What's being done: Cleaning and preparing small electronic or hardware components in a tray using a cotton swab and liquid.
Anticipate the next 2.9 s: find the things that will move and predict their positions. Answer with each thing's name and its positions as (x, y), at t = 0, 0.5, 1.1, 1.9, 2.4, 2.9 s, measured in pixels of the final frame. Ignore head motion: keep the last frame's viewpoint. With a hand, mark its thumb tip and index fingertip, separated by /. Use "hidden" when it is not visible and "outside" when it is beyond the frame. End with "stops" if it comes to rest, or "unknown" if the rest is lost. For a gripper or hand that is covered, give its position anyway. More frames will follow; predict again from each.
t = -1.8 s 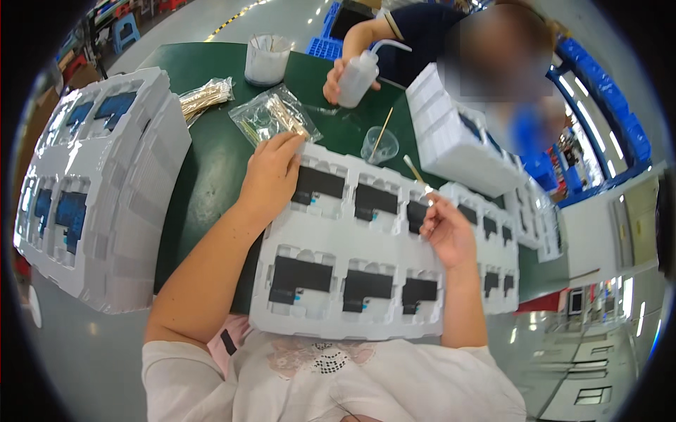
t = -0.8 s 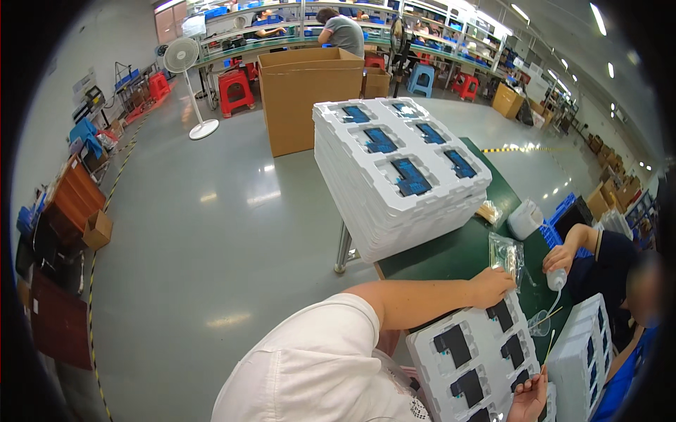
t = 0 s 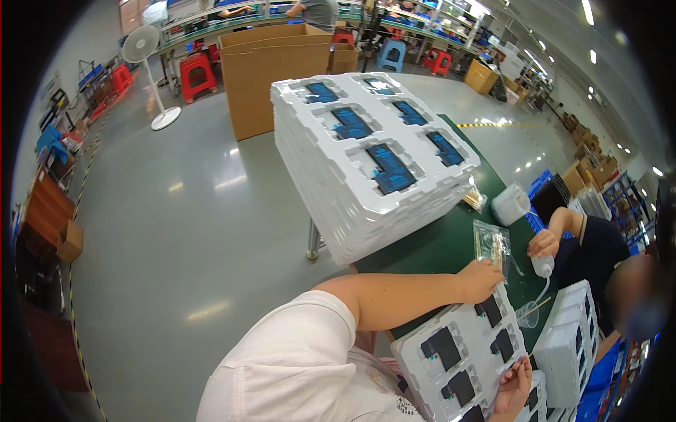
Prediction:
wooden cotton swab with white tip: (522, 344) (518, 340) (522, 340) (530, 341) (529, 340) (508, 400)
right hand: (524, 364)/(524, 355) (523, 365)/(522, 357) (520, 370)/(520, 361) (517, 366)/(515, 357) (516, 367)/(514, 358) (498, 414)/(498, 403)

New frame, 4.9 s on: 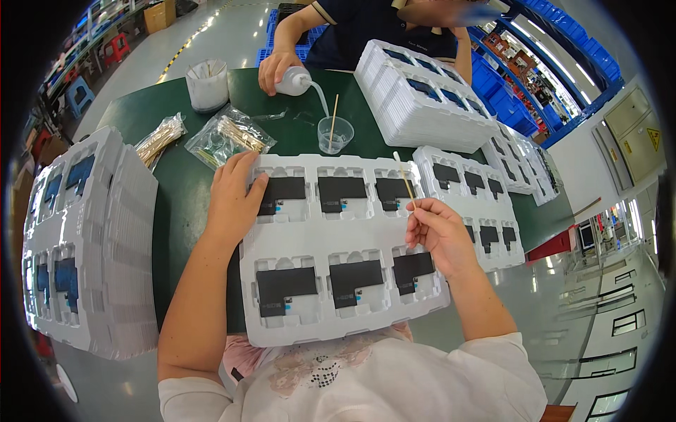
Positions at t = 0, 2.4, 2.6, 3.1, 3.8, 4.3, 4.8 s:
wooden cotton swab with white tip: (406, 180) (364, 121) (363, 129) (367, 117) (497, 227) (391, 190) (290, 180)
left hand: (261, 177)/(255, 155) (270, 177)/(260, 153) (266, 173)/(261, 152) (254, 159)/(256, 149) (220, 165)/(218, 160) (231, 159)/(229, 157) (241, 172)/(248, 155)
right hand: (420, 207)/(409, 208) (390, 136)/(388, 135) (390, 142)/(389, 142) (393, 140)/(391, 139) (485, 254)/(476, 250) (414, 226)/(406, 215) (327, 188)/(317, 182)

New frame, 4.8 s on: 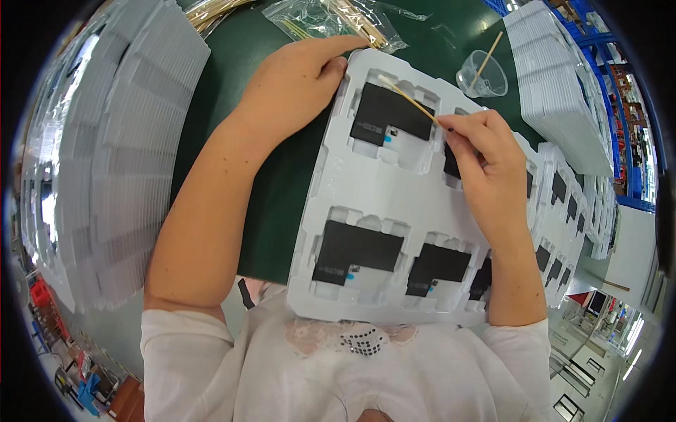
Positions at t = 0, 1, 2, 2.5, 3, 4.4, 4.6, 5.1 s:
wooden cotton swab with white tip: (411, 100) (405, 106) (492, 82) (367, 243) (366, 237) (365, 246) (371, 225) (481, 208)
left hand: (339, 62)/(356, 44) (334, 60)/(357, 44) (330, 55)/(345, 38) (333, 52)/(348, 33) (335, 53)/(339, 35) stops
right hand: (456, 136)/(447, 122) (454, 138)/(443, 123) (511, 142)/(500, 121) (428, 265)/(411, 251) (427, 265)/(409, 248) (427, 265)/(409, 250) (430, 253)/(414, 239) (488, 256)/(487, 237)

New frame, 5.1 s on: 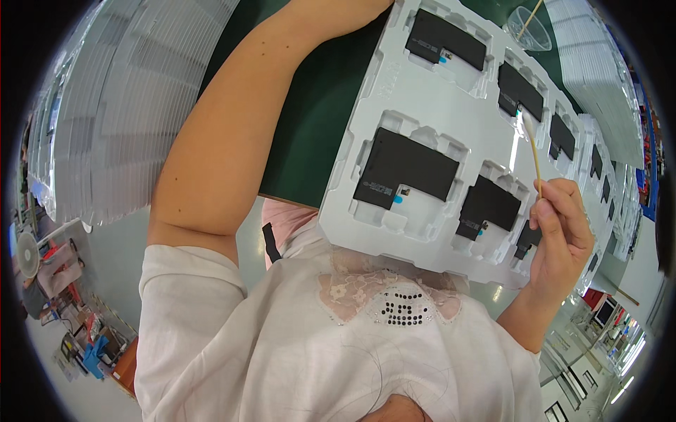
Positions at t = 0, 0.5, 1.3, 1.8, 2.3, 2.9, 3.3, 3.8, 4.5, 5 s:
wooden cotton swab with white tip: (533, 154) (506, 203) (486, 212) (489, 199) (483, 212) (482, 216) (483, 215) (485, 214) (525, 204) (518, 198)
right hand: (538, 207)/(540, 185) (531, 238)/(529, 222) (522, 241)/(515, 227) (525, 233)/(519, 219) (524, 238)/(518, 224) (525, 238)/(517, 226) (525, 238)/(519, 225) (527, 240)/(522, 226) (549, 238)/(549, 222) (545, 233)/(543, 219)

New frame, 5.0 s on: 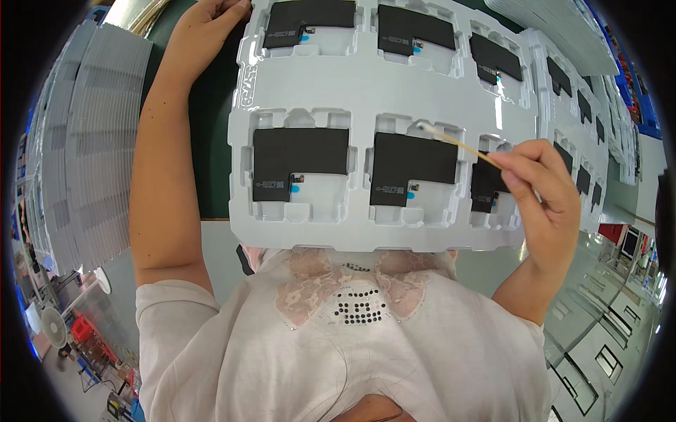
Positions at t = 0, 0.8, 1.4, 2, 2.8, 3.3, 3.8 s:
wooden cotton swab with white tip: (459, 145) (497, 179) (494, 179) (494, 184) (496, 171) (494, 181) (492, 192)
left hand: (243, 5)/outside (233, 7)/outside stops
right hand: (510, 175)/(500, 159) (538, 204)/(528, 190) (538, 201)/(529, 190) (540, 199)/(529, 189) (539, 193)/(530, 183) (541, 195)/(530, 186) (539, 203)/(529, 193)

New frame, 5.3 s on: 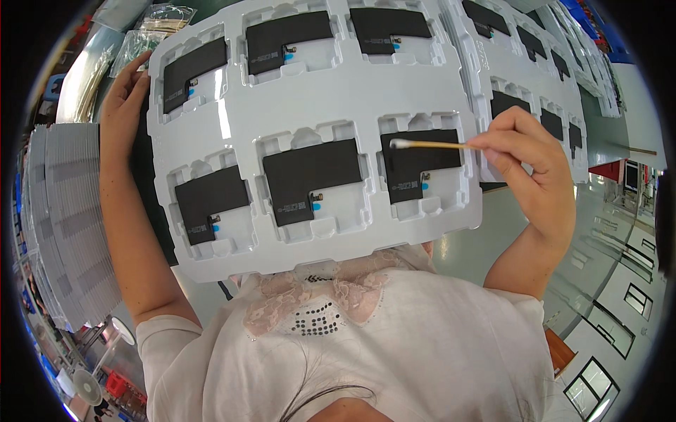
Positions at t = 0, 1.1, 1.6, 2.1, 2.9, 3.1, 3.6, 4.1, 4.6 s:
wooden cotton swab with white tip: (430, 145) (439, 150) (438, 168) (429, 171) (425, 159) (456, 74) (424, 42) (449, 107) (431, 154)
left hand: (145, 73)/(149, 52) (142, 75)/(145, 55) (116, 97)/(114, 84) (117, 118)/(114, 108) (118, 117)/(116, 107) (121, 118)/(119, 107) (127, 118)/(125, 106) (121, 112)/(121, 101) (120, 112)/(121, 100)
right hand: (494, 158)/(476, 147) (501, 161)/(483, 151) (498, 165)/(483, 154) (491, 166)/(475, 152) (491, 153)/(477, 146) (503, 108)/(494, 100) (478, 63)/(472, 56) (508, 122)/(489, 111) (494, 153)/(473, 148)

